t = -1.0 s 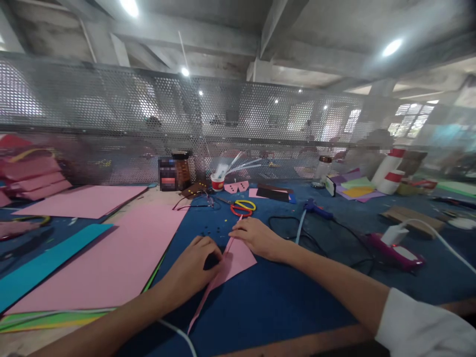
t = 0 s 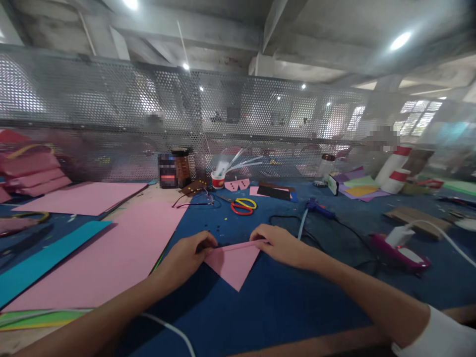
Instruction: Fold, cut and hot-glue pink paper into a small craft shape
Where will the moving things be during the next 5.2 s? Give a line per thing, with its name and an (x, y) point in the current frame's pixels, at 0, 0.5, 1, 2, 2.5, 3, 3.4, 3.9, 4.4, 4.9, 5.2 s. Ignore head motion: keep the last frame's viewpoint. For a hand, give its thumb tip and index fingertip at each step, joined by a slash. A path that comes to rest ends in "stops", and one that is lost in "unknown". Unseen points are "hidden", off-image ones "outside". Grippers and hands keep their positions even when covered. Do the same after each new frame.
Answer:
left hand: (211, 248)/(215, 247) (215, 248)/(219, 250) (213, 252)/(220, 258) (228, 263)/(225, 269) (225, 279)/(234, 271) (226, 287)/(238, 269) (228, 290)/(239, 271) (230, 291)/(239, 268) stops
right hand: (259, 242)/(252, 242) (244, 293)/(244, 272) (249, 273)/(243, 269) (245, 268)/(240, 263) (246, 268)/(242, 263) (247, 267)/(246, 263) stops

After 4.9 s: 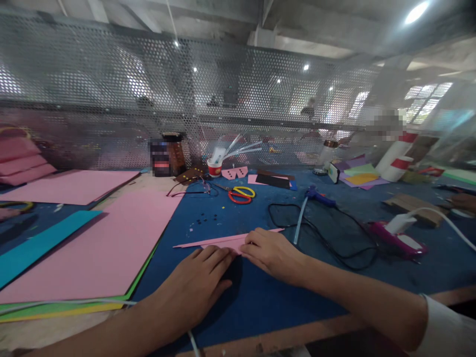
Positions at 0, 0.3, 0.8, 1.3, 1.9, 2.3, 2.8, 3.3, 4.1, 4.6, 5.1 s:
left hand: (228, 279)/(237, 256) (228, 279)/(238, 256) (227, 276)/(238, 258) (227, 275)/(237, 264) (231, 278)/(241, 260) (228, 274)/(237, 259) (225, 274)/(237, 258) (220, 272)/(231, 261) (224, 274)/(231, 258) (221, 276)/(228, 263) (225, 278)/(235, 258)
right hand: (246, 255)/(244, 253) (246, 255)/(244, 253) (247, 259)/(243, 255) (247, 267)/(246, 261) (251, 270)/(249, 261) (255, 265)/(253, 262) (259, 262)/(258, 261) (259, 261)/(259, 262) (256, 262)/(243, 257) (256, 260)/(246, 254) (255, 250)/(241, 248)

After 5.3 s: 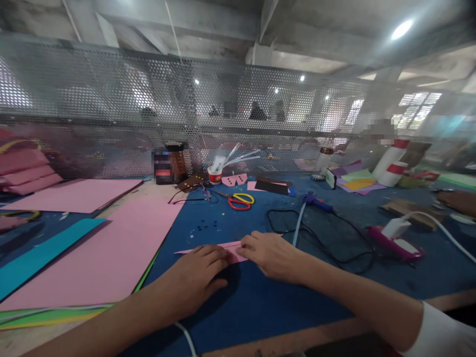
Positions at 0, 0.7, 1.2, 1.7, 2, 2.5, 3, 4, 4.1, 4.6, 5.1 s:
folded pink paper: (234, 252) (235, 253) (238, 252) (239, 251) (230, 253) (220, 232) (215, 227) (209, 220) (208, 219) (201, 210) (204, 214)
red and yellow scissors: (237, 200) (237, 200) (237, 200) (237, 200) (237, 200) (237, 200) (234, 199) (270, 196) (268, 208) (266, 215) (258, 243)
left hand: (225, 282)/(233, 266) (223, 277)/(237, 262) (223, 274)/(236, 262) (225, 271)/(235, 261) (217, 253)/(227, 240) (198, 231)/(205, 232) (196, 227)/(203, 226) (194, 222)/(197, 223) (194, 222)/(197, 222) (191, 217)/(195, 219) (196, 220)/(198, 223)
right hand: (253, 256)/(241, 254) (252, 251)/(236, 248) (256, 248)/(248, 247) (250, 241)/(252, 240) (249, 238)/(249, 239) (252, 189)/(248, 187) (239, 204)/(240, 199) (278, 208)/(275, 209) (270, 218)/(269, 222) (267, 235)/(256, 222) (250, 255)/(252, 253)

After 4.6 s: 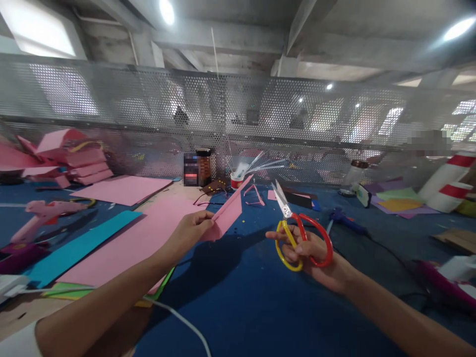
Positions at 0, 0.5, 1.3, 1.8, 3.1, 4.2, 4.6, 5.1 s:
folded pink paper: (226, 215) (229, 219) (229, 218) (231, 220) (234, 228) stops
red and yellow scissors: (296, 230) (284, 259) (284, 265) (286, 271) (282, 273) stops
left hand: (217, 221)/(219, 223) (222, 224)/(223, 228) (226, 229)/(220, 231) (227, 227)/(224, 231) (234, 237)/(227, 240) stops
right hand: (296, 252)/(283, 236) (274, 271)/(276, 268) (276, 270)/(280, 269) (276, 277)/(286, 276) (274, 283)/(287, 284) stops

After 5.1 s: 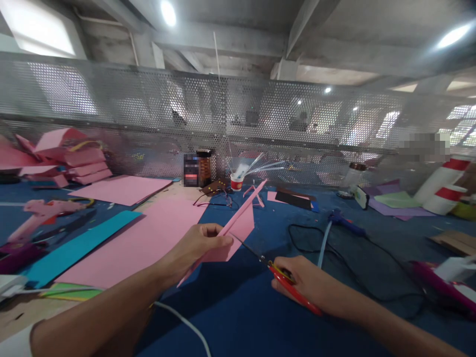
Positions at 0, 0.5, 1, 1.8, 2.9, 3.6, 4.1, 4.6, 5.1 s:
folded pink paper: (236, 229) (236, 229) (236, 229) (235, 225) (238, 243) (243, 259) (242, 266) stops
red and yellow scissors: (283, 275) (282, 275) (281, 274) (283, 272) (266, 220) stops
left hand: (235, 239)/(226, 242) (235, 239)/(227, 242) (235, 238)/(227, 242) (233, 233)/(225, 238) (237, 251)/(232, 249) (242, 268)/(240, 257) (239, 275)/(246, 260) (231, 269)/(240, 272) (232, 267)/(240, 274)
right hand: (273, 283)/(289, 287) (275, 283)/(290, 286) (276, 284)/(286, 287) (277, 283)/(288, 284) (264, 221)/(266, 215) (252, 275)/(253, 270) (254, 280)/(256, 277) (252, 278)/(251, 275) (253, 275)/(249, 272)

